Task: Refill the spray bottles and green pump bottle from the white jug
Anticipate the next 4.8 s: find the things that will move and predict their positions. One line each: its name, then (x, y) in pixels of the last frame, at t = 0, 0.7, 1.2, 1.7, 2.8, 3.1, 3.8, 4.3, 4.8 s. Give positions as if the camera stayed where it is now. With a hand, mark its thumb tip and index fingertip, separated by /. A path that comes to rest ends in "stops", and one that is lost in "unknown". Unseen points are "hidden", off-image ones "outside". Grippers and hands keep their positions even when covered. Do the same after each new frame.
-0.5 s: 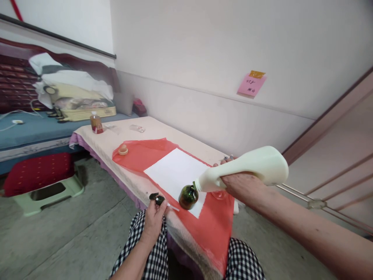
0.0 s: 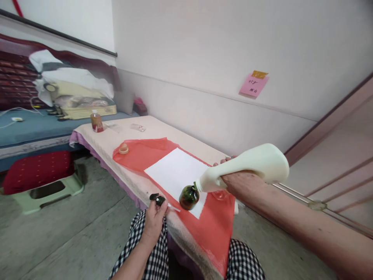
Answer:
white detergent jug: (248, 166) (244, 160) (244, 160) hidden (268, 230) (264, 194) (193, 154) stops
black pump head with tube: (159, 200) (159, 200) (159, 200) (159, 200) (155, 194) (158, 196) (166, 196) (166, 194) (181, 173)
left hand: (165, 200)/(164, 198) (165, 201)/(165, 198) (166, 201)/(165, 199) (166, 202)/(164, 199) (164, 193)/(161, 194) (167, 196)/(163, 194) (172, 195)/(170, 195) (173, 193)/(169, 194) (190, 175)/(184, 172)

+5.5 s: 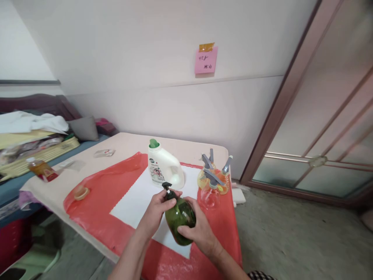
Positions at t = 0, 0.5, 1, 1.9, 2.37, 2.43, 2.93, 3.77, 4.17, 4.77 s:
green pump bottle: (181, 221) (176, 217) (176, 222) (177, 222) (178, 231) (177, 224) (174, 236) (172, 230) (170, 234) hidden
black pump head with tube: (168, 191) (162, 188) (162, 187) (163, 188) (165, 189) (164, 187) (158, 194) (163, 190) (167, 195) hidden
left hand: (175, 200)/(178, 196) (165, 189)/(167, 188) (169, 191)/(172, 190) (172, 192)/(177, 192) (169, 196)/(178, 191) (167, 192)/(175, 187) (172, 203)/(179, 199) (174, 195)/(178, 197) (175, 199)/(179, 199) (171, 197)/(168, 191)
right hand: (179, 229)/(182, 201) (174, 226)/(179, 198) (174, 226)/(176, 201) (175, 225)/(177, 200) (186, 218)/(174, 210) (178, 223)/(176, 202) (182, 225)/(171, 212) (170, 233)/(173, 206) (169, 247)/(168, 206) unknown

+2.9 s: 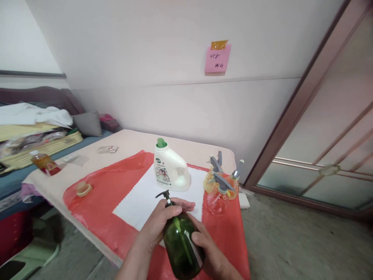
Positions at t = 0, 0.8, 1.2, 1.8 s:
green pump bottle: (183, 244) (180, 237) (179, 241) hidden
black pump head with tube: (167, 197) (171, 193) (175, 198) hidden
left hand: (181, 208)/(189, 204) (183, 200)/(186, 200) (184, 204)/(187, 203) (179, 201)/(174, 193)
right hand: (193, 234)/(179, 217) (178, 240)/(180, 211) (179, 257)/(175, 210) unknown

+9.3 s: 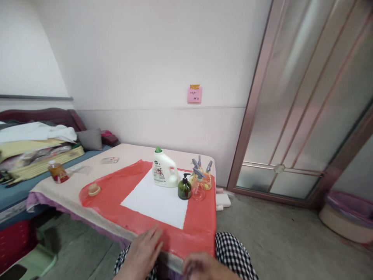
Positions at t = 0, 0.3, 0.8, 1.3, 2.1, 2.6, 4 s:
left hand: (158, 240)/(163, 231) (154, 223)/(156, 221) (157, 234)/(160, 233) (156, 234)/(159, 237) (157, 235)/(160, 236) (157, 234)/(159, 237) (158, 232)/(157, 221)

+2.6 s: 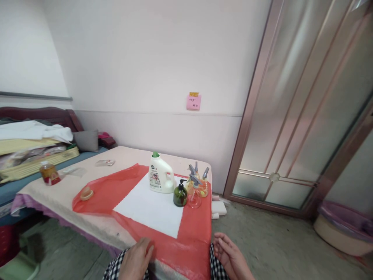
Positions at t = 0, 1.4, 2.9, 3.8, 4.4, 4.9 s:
left hand: (150, 244)/(152, 247) (151, 241)/(151, 229) (158, 234)/(149, 211) (134, 230)/(135, 231) (178, 198)/(176, 188) (180, 201)/(176, 189)
right hand: (219, 238)/(216, 236) (209, 239)/(210, 243) (196, 237)/(196, 208) (200, 237)/(205, 245) (181, 195)/(184, 186) (178, 190)/(178, 191)

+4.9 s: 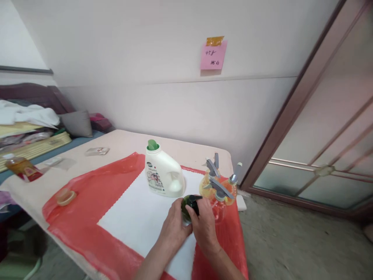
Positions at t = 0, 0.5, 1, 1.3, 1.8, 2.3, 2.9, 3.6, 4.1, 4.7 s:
green pump bottle: (188, 210) (178, 211) (174, 222) (171, 219) (170, 231) (167, 221) (171, 224) (176, 219) (173, 218) (176, 158)
black pump head with tube: (194, 201) (162, 186) (151, 194) (143, 193) (149, 201) (133, 200) (145, 197) (155, 190) (124, 185) (110, 191)
left hand: (192, 222)/(185, 198) (180, 212)/(171, 190) (163, 193)/(166, 200) (155, 190)/(161, 199) (162, 199)/(165, 207) (145, 192)/(154, 198) (161, 197)/(158, 195) (161, 197)/(162, 189) (131, 187)/(131, 186) (119, 188)/(119, 190)
right hand: (189, 205)/(190, 204) (192, 200)/(180, 201) (182, 207)/(171, 213) (168, 231)/(182, 209) (177, 214)/(159, 224) (168, 239)/(180, 209) (181, 213)/(172, 215) (185, 207)/(171, 215) (185, 214)/(180, 205) (182, 154)/(184, 151)

